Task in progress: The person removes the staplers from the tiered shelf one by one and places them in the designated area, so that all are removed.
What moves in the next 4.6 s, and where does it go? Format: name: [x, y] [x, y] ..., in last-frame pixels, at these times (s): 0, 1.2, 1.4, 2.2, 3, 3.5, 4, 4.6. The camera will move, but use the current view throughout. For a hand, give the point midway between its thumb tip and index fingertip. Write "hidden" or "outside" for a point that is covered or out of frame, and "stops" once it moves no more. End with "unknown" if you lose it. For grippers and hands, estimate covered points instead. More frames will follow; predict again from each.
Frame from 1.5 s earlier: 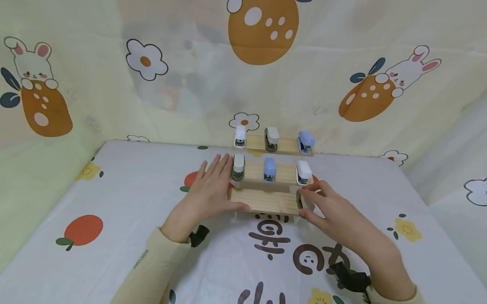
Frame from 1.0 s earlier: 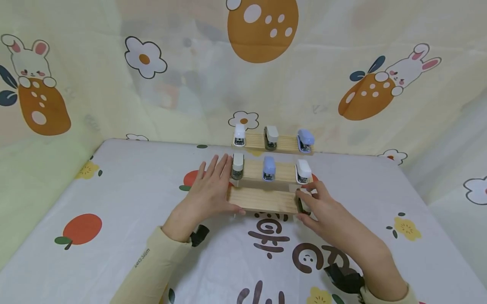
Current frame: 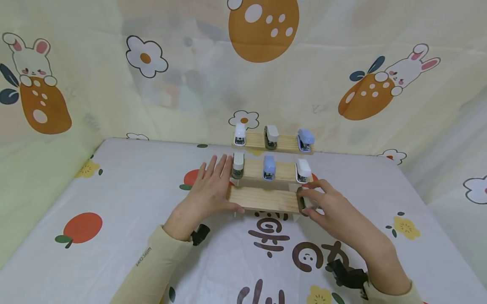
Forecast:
grey mini stapler: [306, 201] [324, 193] [326, 191] [323, 183] [314, 186] stops
right hand: [306, 202] [322, 196] [325, 194] [325, 185] [317, 184] [316, 187] [317, 183] [322, 172]

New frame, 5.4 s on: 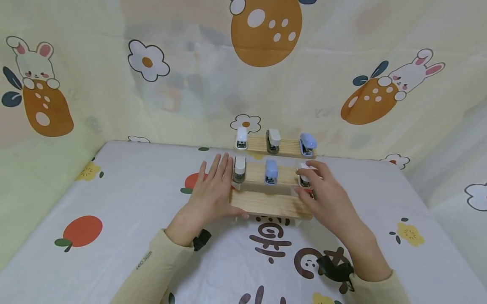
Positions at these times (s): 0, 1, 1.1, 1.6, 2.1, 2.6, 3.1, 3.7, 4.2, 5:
white mini stapler: [304, 176] [304, 175] [305, 174] [307, 175] [318, 173] [329, 172] [340, 171] [345, 174] [348, 178] [349, 186]
right hand: [303, 181] [307, 180] [307, 179] [310, 179] [319, 178] [329, 177] [339, 175] [344, 176] [347, 179] [348, 186]

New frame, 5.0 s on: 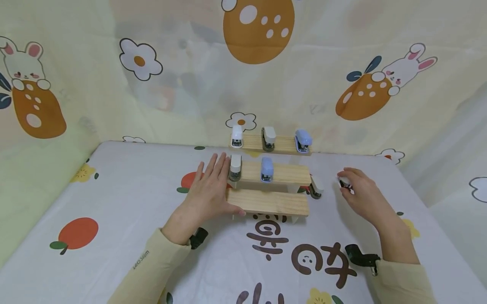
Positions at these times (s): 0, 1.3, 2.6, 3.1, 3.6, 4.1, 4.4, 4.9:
white mini stapler: [345, 182] [338, 190] stops
right hand: [344, 182] [340, 190] [338, 172] [326, 169] [309, 170] [294, 169] [287, 169] [277, 171]

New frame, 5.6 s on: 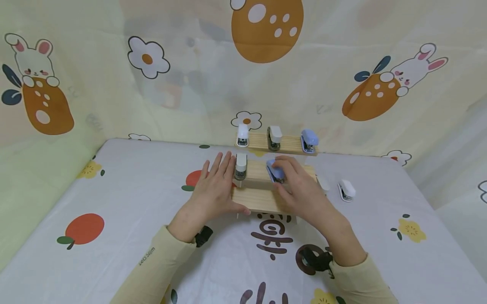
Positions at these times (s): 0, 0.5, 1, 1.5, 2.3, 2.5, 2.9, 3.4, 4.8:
blue mini stapler: [275, 171] [281, 174] [286, 176] [294, 174] [315, 175] [323, 175] [333, 175] [346, 174] [374, 180]
right hand: [280, 174] [283, 175] [287, 174] [293, 172] [313, 176] [320, 175] [330, 173] [342, 173] [370, 177]

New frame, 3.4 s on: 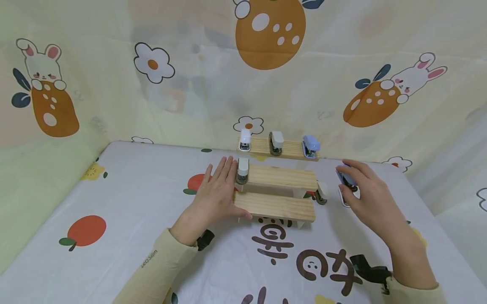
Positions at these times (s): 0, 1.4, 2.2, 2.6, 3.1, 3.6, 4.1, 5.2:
blue mini stapler: [347, 179] [375, 185] [375, 190] [374, 194] [373, 198] stops
right hand: [343, 178] [370, 182] [370, 188] [370, 192] [372, 196] [373, 195] [369, 192] [350, 178]

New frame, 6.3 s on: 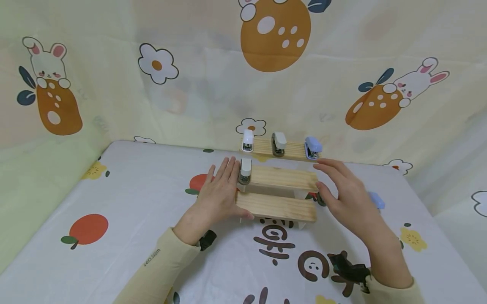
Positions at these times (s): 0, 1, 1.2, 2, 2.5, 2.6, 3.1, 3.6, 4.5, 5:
grey mini stapler: [245, 171] [245, 171] [245, 171] [245, 173] [247, 172] [247, 172] [249, 172] [254, 173] [262, 176] [278, 178]
right hand: [320, 175] [285, 169] [279, 169] [250, 173] [253, 174] [253, 174] [257, 173] [261, 173] [266, 174] [282, 177]

